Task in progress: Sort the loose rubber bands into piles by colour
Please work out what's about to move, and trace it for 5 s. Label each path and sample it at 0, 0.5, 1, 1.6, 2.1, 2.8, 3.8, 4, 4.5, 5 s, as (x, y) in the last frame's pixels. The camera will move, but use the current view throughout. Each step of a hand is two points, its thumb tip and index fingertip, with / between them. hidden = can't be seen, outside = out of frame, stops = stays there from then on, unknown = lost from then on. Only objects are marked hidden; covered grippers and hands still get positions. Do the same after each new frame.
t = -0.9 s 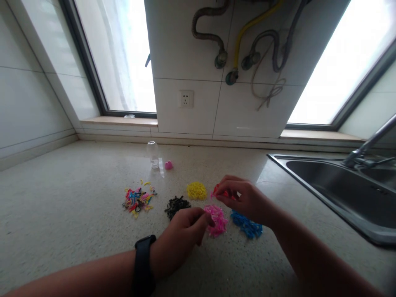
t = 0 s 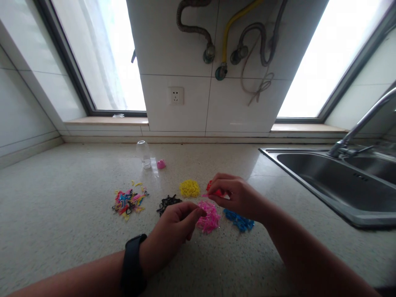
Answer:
pink rubber band: (205, 196) (215, 181) (225, 173) (214, 198) (214, 197) (211, 210) hidden hidden hidden hidden
pink rubber band: hidden hidden hidden (196, 201) (197, 204) (193, 198) (194, 199) (194, 196) (203, 211) hidden
left hand: (205, 208)/(204, 222) (202, 209)/(204, 221) (194, 200)/(203, 212) (196, 203)/(201, 209) (199, 206)/(200, 207) (196, 201)/(197, 206) (196, 204)/(198, 205) (195, 203)/(197, 203) (200, 211)/(202, 211) (189, 219)/(196, 218)
right hand: (210, 198)/(210, 198) (216, 181)/(217, 186) (225, 174)/(224, 179) (216, 203)/(214, 203) (217, 202)/(217, 201) (213, 212)/(212, 214) (215, 194)/(214, 195) stops

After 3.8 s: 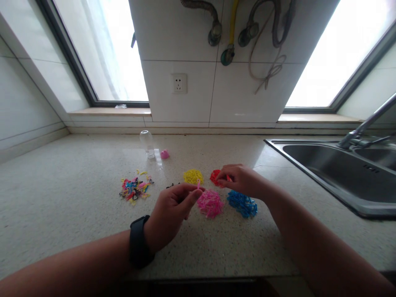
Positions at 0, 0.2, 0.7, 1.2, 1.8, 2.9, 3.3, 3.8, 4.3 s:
pink rubber band: (199, 186) (198, 184) (207, 197) hidden hidden hidden hidden hidden hidden
left hand: (201, 191)/(202, 192) (200, 189)/(201, 191) (204, 198)/(206, 198) (193, 205)/(200, 205) (190, 206)/(202, 200) (214, 281)/(230, 279) (213, 290)/(233, 286) (210, 287)/(229, 281) (209, 290)/(226, 281)
right hand: (219, 183)/(217, 184) (219, 183)/(218, 184) (219, 182)/(218, 183) (219, 183)/(217, 184) (219, 183)/(219, 184) (226, 164)/(225, 166) (224, 163)/(222, 164) (176, 175)/(174, 175) (154, 182)/(157, 180)

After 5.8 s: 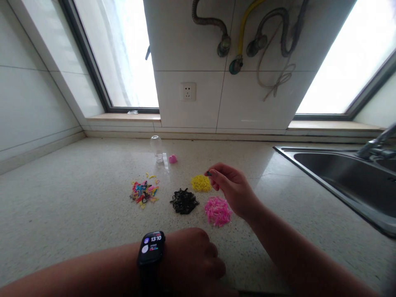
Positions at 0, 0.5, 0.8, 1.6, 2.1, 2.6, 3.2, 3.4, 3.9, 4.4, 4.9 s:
black rubber band: (208, 173) (227, 158) (226, 157) (175, 194) hidden hidden hidden hidden hidden hidden hidden
left hand: (224, 295)/(235, 292) (224, 294)/(233, 291) (224, 296)/(233, 292) outside outside/(238, 296) (221, 294)/(234, 294) (221, 295)/(236, 295) (223, 294)/(236, 295) (186, 189)/(190, 187) (145, 172)/(147, 171) (146, 173)/(147, 174)
right hand: (210, 171)/(206, 177) (227, 159)/(225, 166) (226, 160)/(222, 166) (179, 193)/(184, 194) (189, 182)/(192, 187) (240, 157)/(237, 165) (233, 162)/(232, 169) stops

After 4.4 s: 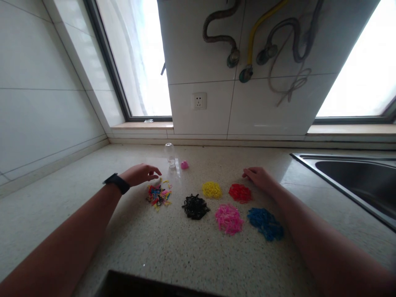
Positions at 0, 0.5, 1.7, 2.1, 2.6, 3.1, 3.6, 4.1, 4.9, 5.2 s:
yellow rubber band: hidden hidden (202, 185) (229, 207) (223, 202) (227, 201) (224, 197) (237, 233) (226, 200) (224, 195)
left hand: (159, 177)/(161, 176) (160, 178)/(160, 179) (205, 186)/(205, 190) (225, 207)/(223, 213) (223, 202)/(221, 205) (223, 204)/(219, 204) (219, 200)/(216, 198) (225, 230)/(229, 230) (221, 198)/(222, 206) (220, 194)/(219, 202)

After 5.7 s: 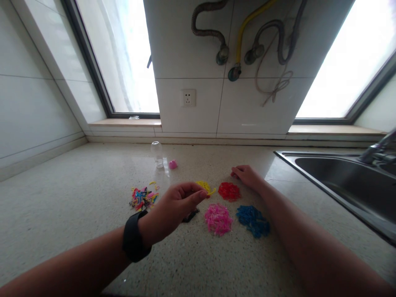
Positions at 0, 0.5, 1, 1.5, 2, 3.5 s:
yellow rubber band: (212, 192) (204, 192) (203, 194) (205, 198) hidden hidden
left hand: (207, 192)/(205, 199) (202, 186)/(202, 194) (202, 188)/(200, 199) (203, 189)/(201, 201) (199, 184)/(197, 188) outside

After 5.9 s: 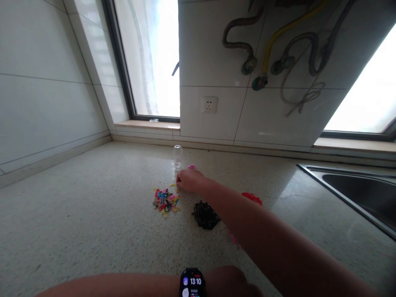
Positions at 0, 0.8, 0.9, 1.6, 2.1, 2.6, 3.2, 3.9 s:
yellow rubber band: (174, 186) (187, 179) (199, 176) (259, 181) (262, 188) (266, 196) (235, 202) hidden
right hand: (180, 184)/(180, 184) (191, 179)/(191, 180) (202, 178)/(202, 181) (256, 182)/(254, 185) (256, 189)/(253, 192) (257, 194)/(256, 197) (235, 203)/(234, 205) (230, 206)/(232, 210)

